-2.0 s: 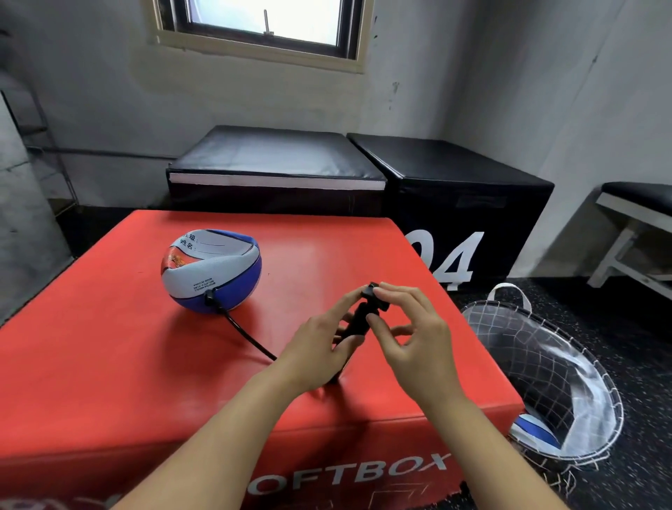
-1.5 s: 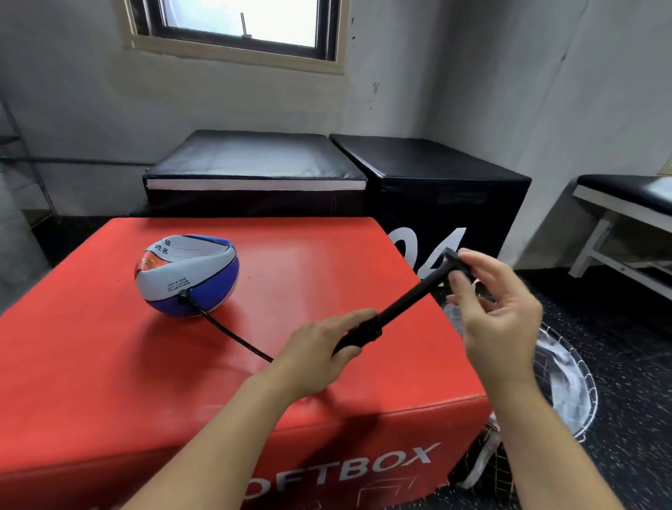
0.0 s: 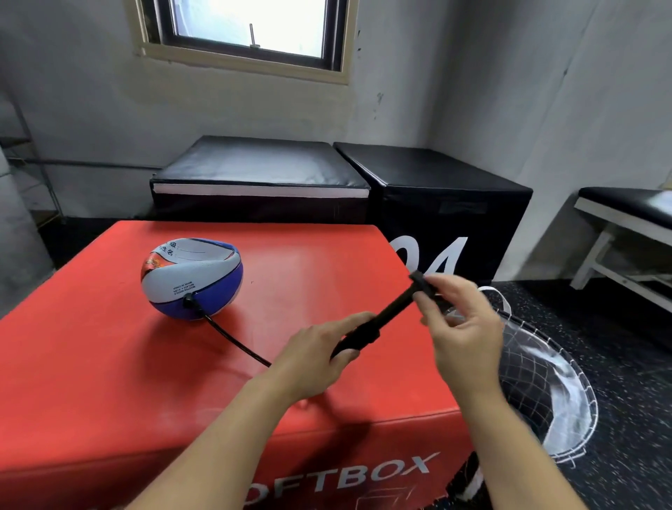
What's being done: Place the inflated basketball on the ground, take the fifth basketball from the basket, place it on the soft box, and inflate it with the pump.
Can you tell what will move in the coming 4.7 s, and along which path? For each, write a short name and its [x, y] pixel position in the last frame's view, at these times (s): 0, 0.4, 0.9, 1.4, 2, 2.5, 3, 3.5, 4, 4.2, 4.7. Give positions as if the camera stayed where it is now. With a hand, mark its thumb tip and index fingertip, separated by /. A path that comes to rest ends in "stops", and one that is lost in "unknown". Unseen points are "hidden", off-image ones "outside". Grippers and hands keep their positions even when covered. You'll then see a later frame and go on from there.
black hand pump with hose: [358, 338] [357, 339] [345, 330] [357, 334] [350, 337] [334, 329] [355, 336] [358, 340] [348, 332] [343, 330] [353, 335]
left hand: [355, 352]/[375, 311] [354, 352]/[376, 310] [341, 345]/[362, 300] [360, 348]/[375, 310] [351, 350]/[368, 307] [339, 339]/[350, 296] [352, 349]/[372, 312] [354, 354]/[374, 316] [347, 346]/[362, 302] [344, 343]/[357, 298] [354, 348]/[373, 312]
right hand: [422, 294]/[427, 278] [446, 284]/[452, 265] [376, 305]/[377, 284] [389, 311]/[392, 298] [424, 277]/[424, 263] [353, 304]/[351, 289] [389, 308]/[389, 290] [456, 283]/[459, 263] [387, 297]/[389, 278] [366, 310]/[367, 290] [404, 298]/[405, 276]

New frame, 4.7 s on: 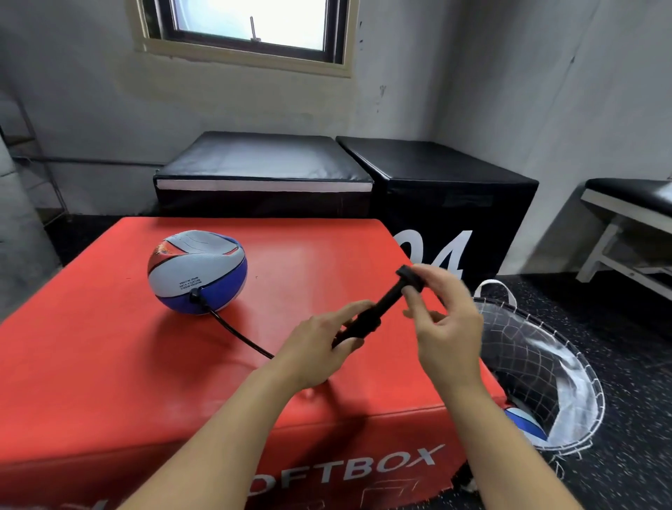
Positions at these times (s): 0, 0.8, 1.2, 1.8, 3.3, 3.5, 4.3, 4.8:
black hand pump with hose: [358, 328] [345, 322] [345, 323] [362, 333] [360, 332] [356, 330] [332, 322] [359, 330]
left hand: [359, 341]/[378, 305] [347, 336]/[355, 285] [349, 334]/[362, 287] [361, 344]/[381, 307] [358, 343]/[377, 305] [354, 342]/[373, 302] [338, 333]/[345, 283] [357, 344]/[377, 303]
right hand: [409, 290]/[411, 268] [375, 283]/[377, 262] [364, 309]/[363, 288] [463, 270]/[466, 252] [459, 274]/[462, 255] [453, 268]/[453, 247] [347, 307]/[345, 286] [398, 310]/[397, 290]

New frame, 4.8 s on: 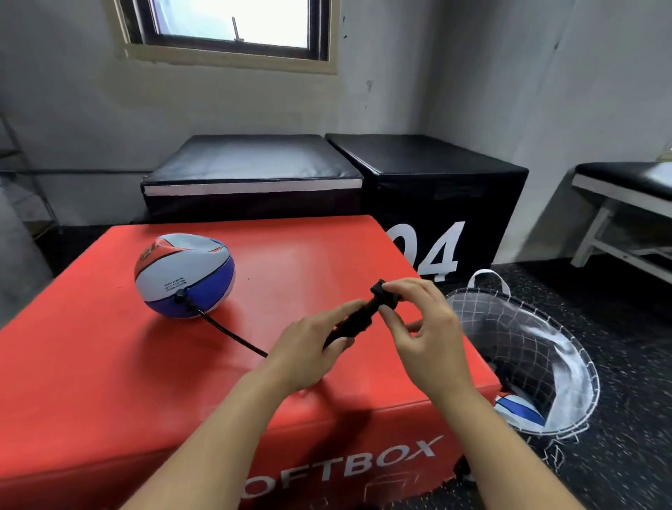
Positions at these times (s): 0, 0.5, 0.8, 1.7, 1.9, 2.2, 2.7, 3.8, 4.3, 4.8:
black hand pump with hose: [350, 327] [346, 326] [338, 321] [347, 325] [354, 330] [346, 326] [330, 318] [349, 328] [336, 319] [354, 326]
left hand: [349, 340]/[366, 298] [347, 339]/[360, 288] [340, 335]/[349, 283] [348, 339]/[364, 300] [352, 341]/[370, 304] [347, 339]/[362, 289] [334, 331]/[342, 280] [348, 340]/[363, 294] [339, 332]/[349, 283] [350, 339]/[369, 300]
right hand: [387, 305]/[385, 284] [429, 258]/[432, 240] [382, 272]/[382, 255] [394, 285]/[395, 268] [448, 267]/[453, 249] [431, 261]/[431, 243] [349, 297]/[347, 277] [432, 263]/[437, 248] [355, 301]/[357, 284] [386, 304]/[389, 290]

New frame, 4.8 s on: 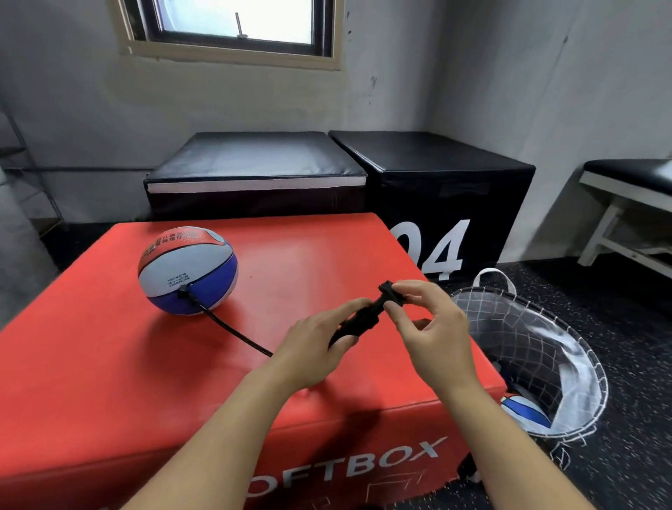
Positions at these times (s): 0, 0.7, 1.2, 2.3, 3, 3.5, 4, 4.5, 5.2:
black hand pump with hose: [356, 325] [332, 321] [325, 318] [331, 321] [352, 324] [350, 329] [322, 318] [351, 322] [349, 329]
left hand: [352, 338]/[372, 299] [342, 336]/[353, 281] [337, 332]/[347, 283] [337, 335]/[344, 278] [346, 337]/[368, 295] [349, 341]/[369, 303] [333, 328]/[338, 279] [346, 335]/[365, 292] [352, 340]/[371, 302]
right hand: [389, 304]/[392, 289] [389, 268]/[390, 251] [349, 303]/[349, 282] [383, 266]/[383, 249] [375, 305]/[375, 289] [451, 257]/[450, 240] [349, 290]/[346, 276] [373, 305]/[370, 288] [448, 257]/[450, 243]

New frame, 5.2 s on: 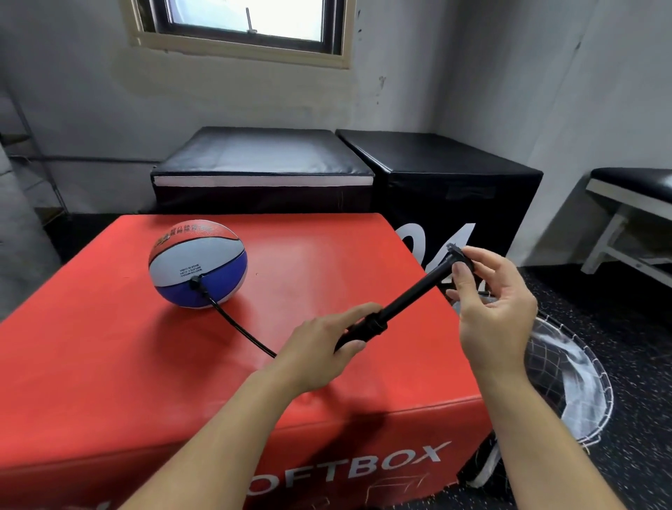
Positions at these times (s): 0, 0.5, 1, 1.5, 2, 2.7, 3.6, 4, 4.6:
red, white and blue basketball: [198, 264] [198, 264] [198, 264] [198, 268] [193, 260] [197, 262] [205, 278] [205, 272] [190, 283]
black hand pump with hose: [363, 331] [351, 322] [339, 303] [335, 312] [342, 322] stops
left hand: [361, 342]/[381, 304] [341, 346]/[353, 308] [331, 327]/[338, 289] [226, 301]/[218, 264] [184, 291]/[155, 263] [186, 293]/[170, 262] [206, 306]/[150, 260] [213, 298]/[169, 245] [205, 296]/[187, 253]
right hand: [464, 261]/[466, 248] [421, 257]/[430, 231] [334, 308]/[341, 275] [329, 310]/[332, 297] [233, 292]/[241, 258] [234, 283]/[240, 255] [245, 276]/[252, 256] [232, 267]/[243, 241] [218, 262]/[224, 258]

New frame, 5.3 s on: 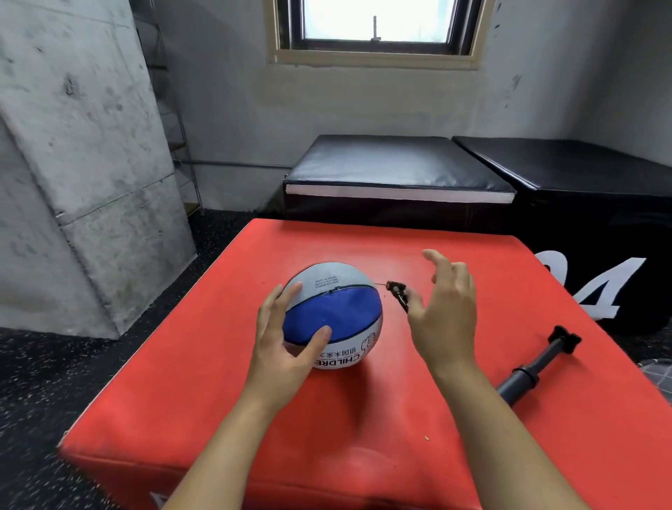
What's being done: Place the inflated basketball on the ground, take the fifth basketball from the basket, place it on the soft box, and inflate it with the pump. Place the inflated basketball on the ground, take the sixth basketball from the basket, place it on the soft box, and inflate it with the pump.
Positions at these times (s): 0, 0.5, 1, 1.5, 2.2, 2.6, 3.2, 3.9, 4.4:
red, white and blue basketball: [332, 314] [312, 289] hidden hidden outside outside outside hidden hidden
left hand: [326, 330]/[300, 284] [290, 307]/[254, 258] outside/[155, 359] unknown
right hand: [410, 288]/[419, 260] [372, 271]/[384, 247] outside/[360, 337] unknown

